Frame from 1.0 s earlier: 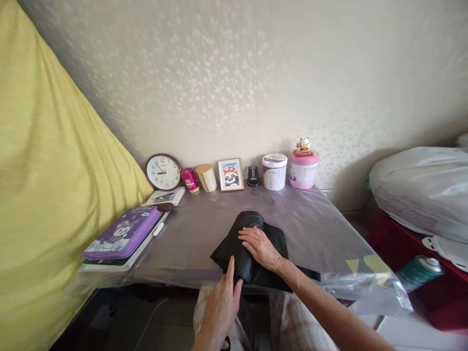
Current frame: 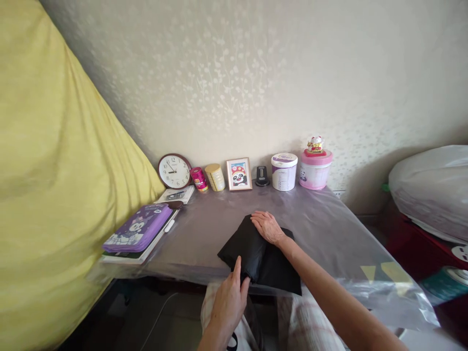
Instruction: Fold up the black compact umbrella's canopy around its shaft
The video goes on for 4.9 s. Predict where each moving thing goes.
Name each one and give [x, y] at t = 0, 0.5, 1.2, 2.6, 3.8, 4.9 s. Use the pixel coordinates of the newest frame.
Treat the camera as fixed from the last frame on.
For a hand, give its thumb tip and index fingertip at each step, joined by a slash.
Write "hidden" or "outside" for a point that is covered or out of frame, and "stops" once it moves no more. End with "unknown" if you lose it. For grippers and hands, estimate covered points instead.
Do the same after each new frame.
left hand: [244, 279]/[238, 258] [243, 278]/[238, 258] [243, 279]/[237, 259] [242, 277]/[238, 260] [242, 279]/[240, 258] [240, 274]/[229, 254]
right hand: [254, 220]/[249, 219] [263, 237]/[256, 236] [292, 235]/[289, 235] [263, 234]/[260, 226] [255, 232]/[248, 227] [240, 237]/[240, 239]

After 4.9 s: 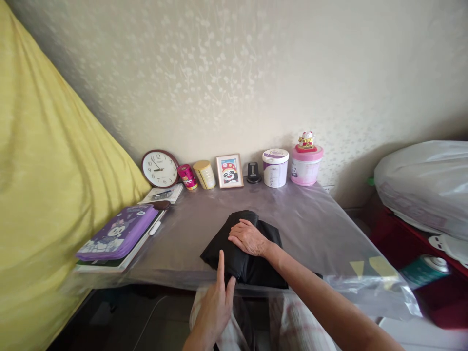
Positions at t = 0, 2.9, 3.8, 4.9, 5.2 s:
left hand: [230, 278]/[218, 256] [239, 281]/[224, 258] [237, 283]/[227, 256] stops
right hand: [230, 239]/[230, 240] [300, 244]/[297, 244] [272, 225]/[271, 221] [236, 231]/[232, 220] [233, 235]/[227, 228]

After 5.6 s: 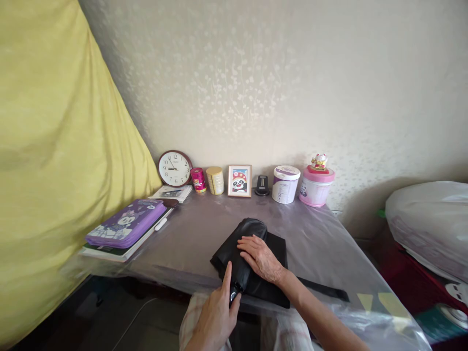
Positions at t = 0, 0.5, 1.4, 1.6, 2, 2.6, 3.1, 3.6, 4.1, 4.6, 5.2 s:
right hand: [243, 254]/[236, 248] [254, 220]/[250, 218] [268, 224]/[265, 221] [284, 233]/[282, 230] [288, 249]/[284, 248] [277, 255]/[276, 256] [271, 242]/[269, 240] [245, 232]/[248, 225] [239, 244]/[234, 239] [243, 247]/[236, 243] [247, 237]/[240, 232]

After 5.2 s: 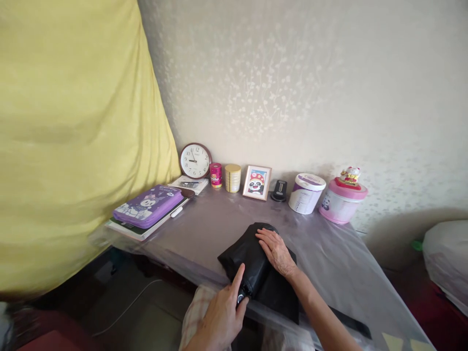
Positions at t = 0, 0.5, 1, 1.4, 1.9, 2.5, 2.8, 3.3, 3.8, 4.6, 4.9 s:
right hand: [261, 242]/[255, 235] [264, 233]/[260, 227] [260, 230]/[254, 228] [259, 250]/[253, 242] [296, 251]/[291, 246] [303, 263]/[298, 256] [302, 263]/[298, 256] [304, 264]/[298, 256] [304, 259]/[296, 255] [289, 259]/[282, 252] [280, 267]/[270, 258]

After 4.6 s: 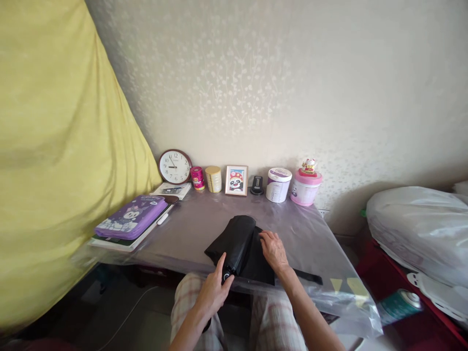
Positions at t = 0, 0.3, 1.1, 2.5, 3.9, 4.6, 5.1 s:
right hand: [264, 240]/[259, 236] [258, 248]/[250, 243] [274, 243]/[272, 241] [245, 224]/[247, 221] [254, 214]/[251, 212] [248, 217]/[246, 212] [257, 220]/[255, 215]

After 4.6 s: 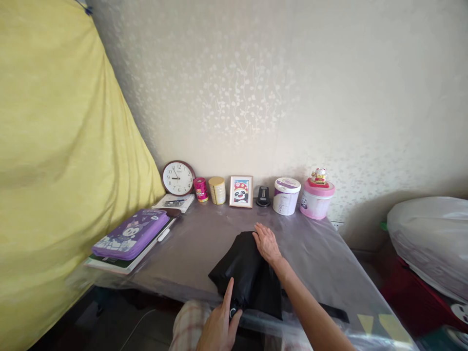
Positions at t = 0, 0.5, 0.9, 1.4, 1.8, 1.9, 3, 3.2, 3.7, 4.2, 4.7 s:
right hand: [254, 235]/[252, 228] [264, 238]/[262, 232] [285, 264]/[281, 260] [272, 266]/[265, 263] [262, 281]/[256, 272] [257, 292]/[250, 282] [275, 263]/[274, 265] [273, 260]/[273, 262] [272, 259]/[274, 265] [274, 261]/[275, 264] [262, 246]/[263, 244]

